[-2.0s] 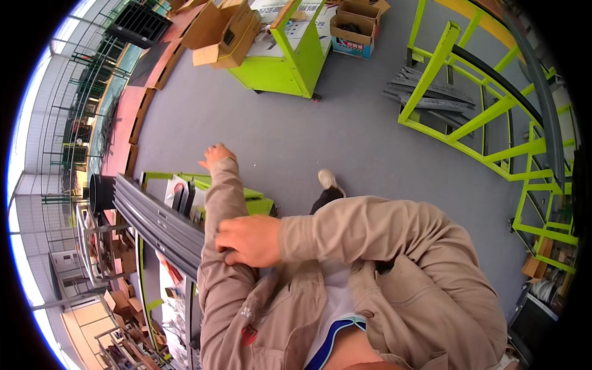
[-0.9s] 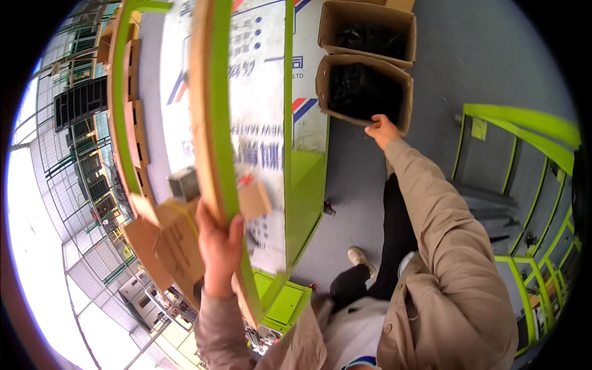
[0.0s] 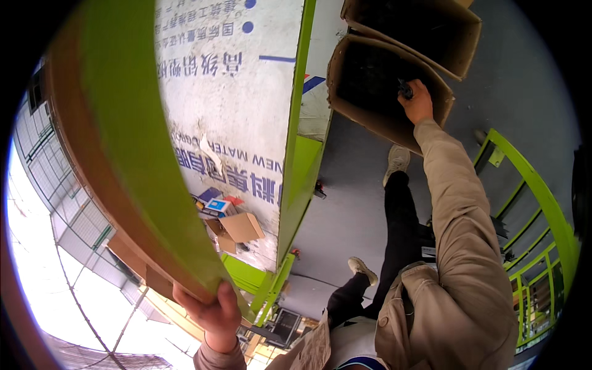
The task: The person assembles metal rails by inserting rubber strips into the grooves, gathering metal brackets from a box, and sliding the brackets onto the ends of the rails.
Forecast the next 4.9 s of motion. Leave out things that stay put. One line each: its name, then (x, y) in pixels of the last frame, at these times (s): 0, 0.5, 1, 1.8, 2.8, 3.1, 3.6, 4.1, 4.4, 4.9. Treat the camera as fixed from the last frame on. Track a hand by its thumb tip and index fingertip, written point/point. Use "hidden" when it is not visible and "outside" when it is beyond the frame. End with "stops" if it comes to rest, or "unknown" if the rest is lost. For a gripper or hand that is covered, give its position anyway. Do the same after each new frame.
bundle of black strips: (405, 90) (394, 281) outside (300, 359) (269, 342) (286, 352) (282, 354) (277, 353) (273, 351) (262, 333)
black strip: hidden hidden hidden (305, 360) (299, 341) (291, 351) (288, 355) (284, 354) (281, 345) (302, 336)
left hand: (220, 285)/(180, 268) (275, 318)/(241, 315) outside/(281, 369) (300, 364)/(301, 359) (273, 344)/(271, 342) (290, 356)/(289, 352) (288, 356)/(286, 354) (279, 355)/(278, 354) (275, 353)/(275, 351) (265, 334)/(260, 333)
right hand: (401, 95)/(405, 86) (395, 281)/(402, 269) outside (305, 363)/(302, 358) (305, 347)/(306, 344) (296, 351)/(297, 349) outside (304, 351)/(305, 347) (297, 350)/(297, 346) (313, 345)/(317, 342)

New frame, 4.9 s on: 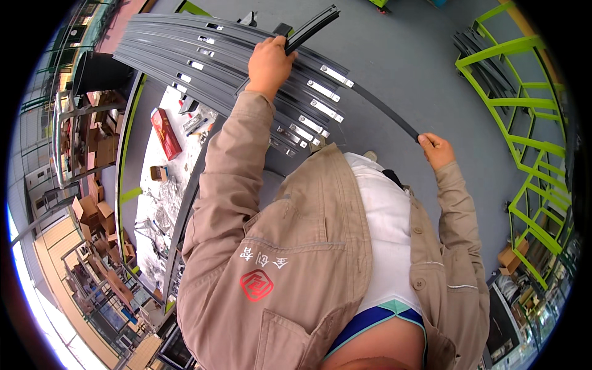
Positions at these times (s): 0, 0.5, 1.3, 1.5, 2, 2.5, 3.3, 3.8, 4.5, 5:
bundle of black strips: (286, 50) (282, 52) (286, 55) (284, 56) (323, 66) (333, 78) (318, 76) (265, 54) (286, 64) (288, 65)
black strip: (387, 109) (386, 110) (345, 81) (314, 71) hidden hidden hidden hidden hidden hidden
black strip: hidden hidden hidden hidden hidden hidden (346, 69) (394, 127) (378, 129) (363, 117)
left hand: (297, 52)/(283, 48) (297, 53)/(280, 49) (300, 54)/(284, 52) (299, 54)/(283, 51) (334, 55)/(338, 48) (347, 67)/(348, 61) (326, 59)/(335, 55) (280, 59)/(271, 59) (303, 66)/(290, 51) (308, 65)/(292, 57)
right hand: (419, 136)/(419, 142) (418, 133)/(416, 139) (377, 104)/(374, 110) (348, 81)/(346, 89) (332, 98)/(338, 105) (362, 106)/(367, 103) (371, 113)/(372, 117) (423, 150)/(422, 148) (408, 153)/(409, 149) (395, 144)/(393, 139)

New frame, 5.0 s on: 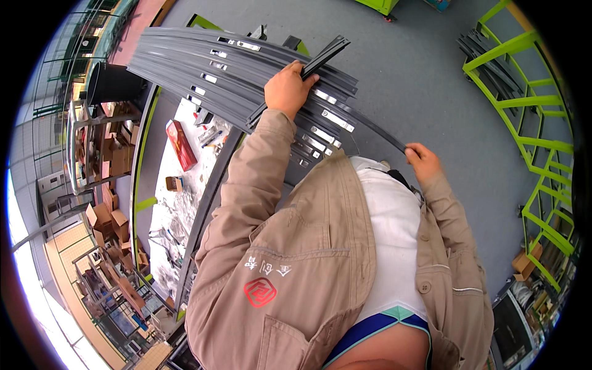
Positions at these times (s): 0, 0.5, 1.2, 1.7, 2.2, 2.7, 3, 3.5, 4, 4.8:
bundle of black strips: (299, 78) (300, 78) (323, 82) (275, 80) (287, 90) stops
black strip: (374, 127) (343, 106) hidden hidden hidden hidden hidden hidden hidden hidden
black strip: hidden hidden hidden (401, 126) (387, 153) (386, 152) (388, 151) (385, 152) (385, 150) (347, 121)
left hand: (317, 77)/(302, 70) (319, 78)/(303, 73) (326, 60)/(339, 64) (289, 82)/(284, 83) (302, 88)/(289, 84) stops
right hand: (407, 152)/(405, 148) (378, 129)/(374, 132) (338, 107)/(343, 110) (426, 154)/(420, 152) (415, 174)/(414, 172) (412, 171)/(410, 168) (416, 170)/(413, 167) (412, 170)/(409, 166) (413, 169)/(410, 167) (381, 140)/(383, 126)

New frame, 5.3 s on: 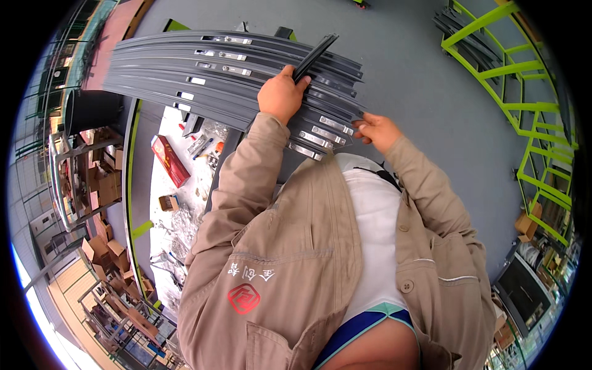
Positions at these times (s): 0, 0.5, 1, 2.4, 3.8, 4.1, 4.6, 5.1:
bundle of black strips: (295, 78) (330, 113) (267, 115) (290, 92) (334, 104) (309, 94) (279, 129) (278, 124)
black strip: hidden hidden (392, 132) (366, 135) hidden hidden hidden hidden
black strip: hidden hidden hidden hidden hidden (359, 86) (375, 158) (374, 159)
left hand: (308, 76)/(292, 77) (339, 92)/(347, 93) (281, 118)/(278, 122) (304, 100)/(287, 91) (343, 78)/(352, 83) (328, 79)/(333, 74) (288, 132)/(282, 112) (286, 133)/(283, 109)
right hand: (361, 122)/(354, 119) (339, 154)/(337, 148) (411, 165)/(406, 157) (393, 151)/(394, 147) (339, 127)/(336, 123) (369, 121)/(354, 123) (396, 175)/(399, 166) (395, 173)/(398, 165)

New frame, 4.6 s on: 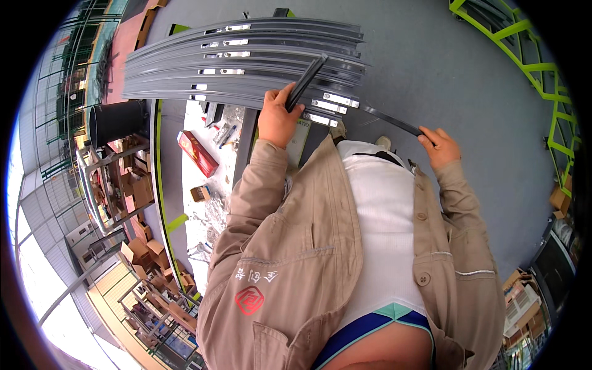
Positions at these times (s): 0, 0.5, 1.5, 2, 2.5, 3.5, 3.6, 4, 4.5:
bundle of black strips: (291, 102) (290, 98) (293, 98) (292, 97) (290, 98) (305, 103) (298, 103) (265, 99) (274, 101)
black strip: (396, 122) (395, 123) (398, 120) (337, 96) (328, 95) hidden hidden hidden hidden
black strip: hidden hidden hidden hidden hidden hidden (334, 82) (398, 135) (390, 125)
left hand: (301, 104)/(292, 86) (300, 105)/(292, 83) (300, 104)/(293, 83) (302, 105)/(295, 82) (301, 103)/(293, 80) (293, 78)/(303, 82) (291, 77)/(296, 84) (276, 96)/(271, 92) (284, 100)/(276, 99)
right hand: (420, 138)/(422, 129) (418, 136)/(421, 128) (422, 132)/(424, 127) (369, 106)/(371, 91) (365, 121)/(358, 106) (347, 115)/(352, 113) (361, 106)/(363, 104) (428, 153)/(430, 146) (418, 140)/(419, 134)

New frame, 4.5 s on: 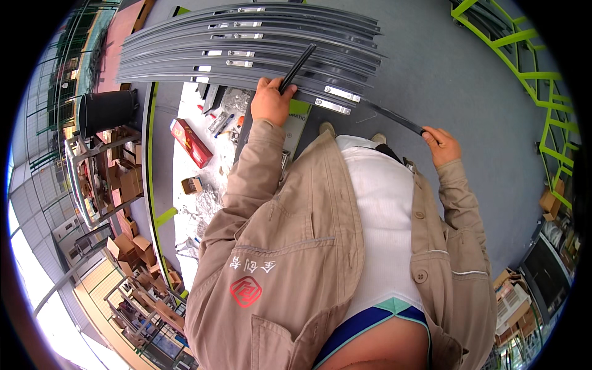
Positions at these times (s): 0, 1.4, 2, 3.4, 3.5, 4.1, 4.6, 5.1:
bundle of black strips: (283, 87) (286, 85) (290, 52) (309, 90) (308, 91) (305, 89) (305, 87) (310, 86)
black strip: (398, 118) (324, 92) hidden hidden hidden hidden hidden hidden
black strip: hidden hidden (319, 67) (382, 127) (383, 128) (385, 127) (335, 105) (332, 104)
left hand: (295, 86)/(285, 85) (297, 86)/(288, 85) (293, 38)/(312, 38) (321, 96)/(312, 91) (320, 94)/(313, 91) (317, 91)/(311, 91) stops
right hand: (424, 134)/(425, 129) (358, 113)/(352, 103) (328, 100)/(333, 97) (411, 141)/(411, 139) (411, 141)/(411, 139) (411, 140)/(410, 138) (367, 117)/(363, 105) (364, 129)/(359, 116)

